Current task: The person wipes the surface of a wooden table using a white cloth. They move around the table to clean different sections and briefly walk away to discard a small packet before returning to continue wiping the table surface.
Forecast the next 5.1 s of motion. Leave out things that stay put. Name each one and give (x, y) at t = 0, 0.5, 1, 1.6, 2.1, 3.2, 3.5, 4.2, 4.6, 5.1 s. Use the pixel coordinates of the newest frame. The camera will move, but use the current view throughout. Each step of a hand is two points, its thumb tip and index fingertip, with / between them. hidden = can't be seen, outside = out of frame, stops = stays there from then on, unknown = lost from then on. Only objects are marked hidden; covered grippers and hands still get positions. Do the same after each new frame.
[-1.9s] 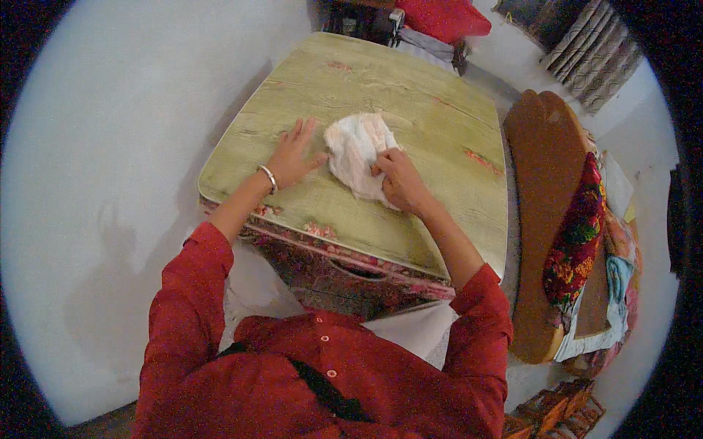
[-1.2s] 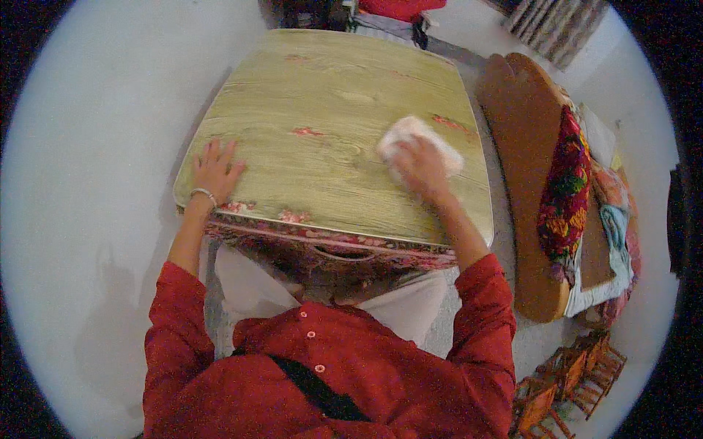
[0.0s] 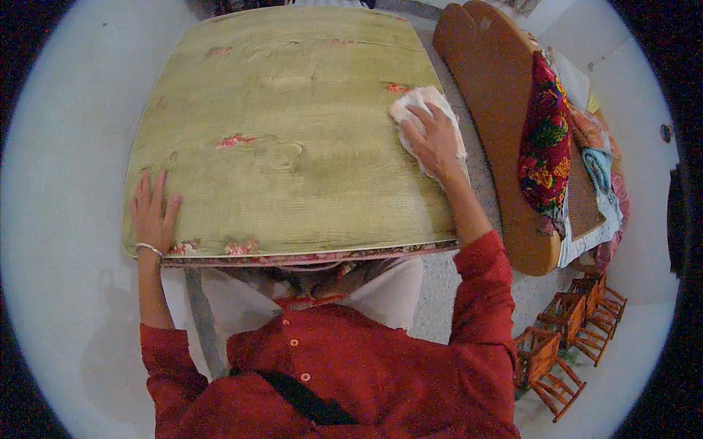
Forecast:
white and peach cloth: (428, 125) (432, 167) (429, 187) (363, 182) (404, 111) (209, 166) (248, 213) (165, 228) (183, 139) (163, 153)
right hand: (405, 131)/(411, 111) (421, 183)/(425, 158) (407, 207)/(408, 176) (346, 212)/(337, 178) (371, 104)/(384, 84) (438, 99)/(438, 94) (441, 102)/(439, 98) (437, 100)/(434, 97) (429, 100)/(425, 99) (429, 101)/(425, 99)

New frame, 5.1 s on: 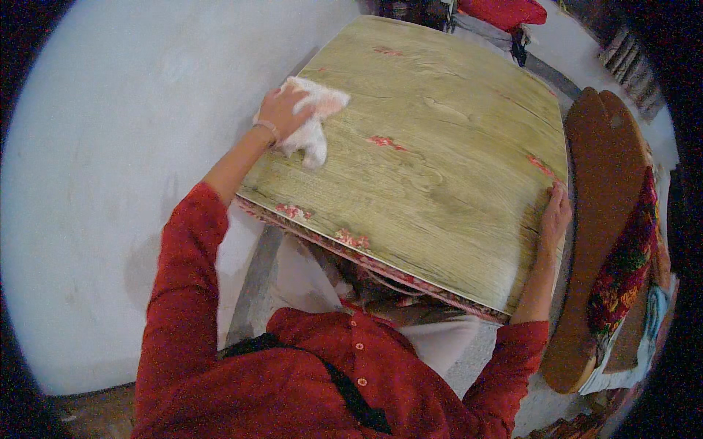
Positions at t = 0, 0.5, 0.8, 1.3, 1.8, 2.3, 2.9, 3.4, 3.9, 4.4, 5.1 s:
white and peach cloth: (309, 114) (344, 174) (328, 91) (297, 179) (349, 205) (396, 227) (327, 111) (336, 193) (373, 130) (275, 162) (301, 180)
left hand: (313, 113)/(307, 95) (341, 174)/(349, 147) (332, 90)/(328, 77) (298, 184)/(308, 163) (339, 212)/(353, 190) (397, 243)/(415, 222) (333, 114)/(334, 95) (336, 199)/(348, 173) (370, 135)/(378, 115) (280, 168)/(285, 140) (303, 187)/(311, 160)

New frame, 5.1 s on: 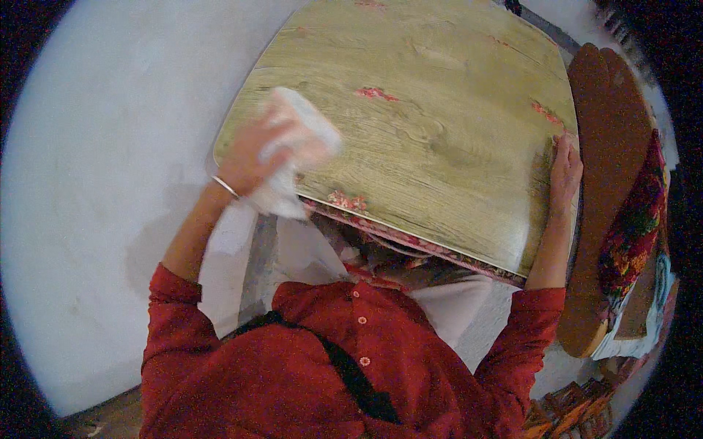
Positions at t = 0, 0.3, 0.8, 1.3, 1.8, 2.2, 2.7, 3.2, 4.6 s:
white and peach cloth: (290, 148) (323, 73) (293, 142) (320, 70) (329, 163) (412, 197) (433, 117) (398, 187) (550, 219)
left hand: (293, 155)/(298, 126) (327, 72)/(326, 55) (297, 144)/(301, 115) (317, 72)/(316, 52) (325, 177)/(334, 141) (410, 210)/(424, 175) (438, 120)/(439, 95) (340, 161)/(338, 118) (313, 151)/(313, 122)
right hand: (562, 138)/(556, 137) (559, 132)/(555, 137) (557, 135)/(550, 148) (559, 136)/(553, 146) (553, 133)/(550, 133) (555, 138)/(552, 142) (554, 133)/(550, 136) (540, 129)/(549, 123) (526, 212)/(533, 193)

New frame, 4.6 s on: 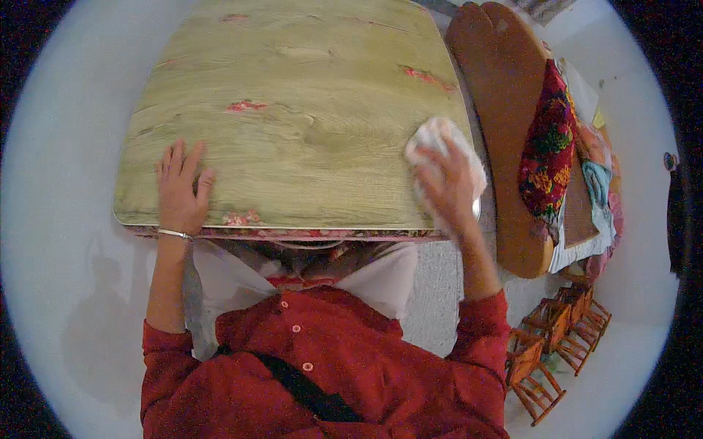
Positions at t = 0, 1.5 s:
white and peach cloth: (445, 168) (457, 128)
right hand: (419, 169)/(422, 150) (444, 134)/(445, 113)

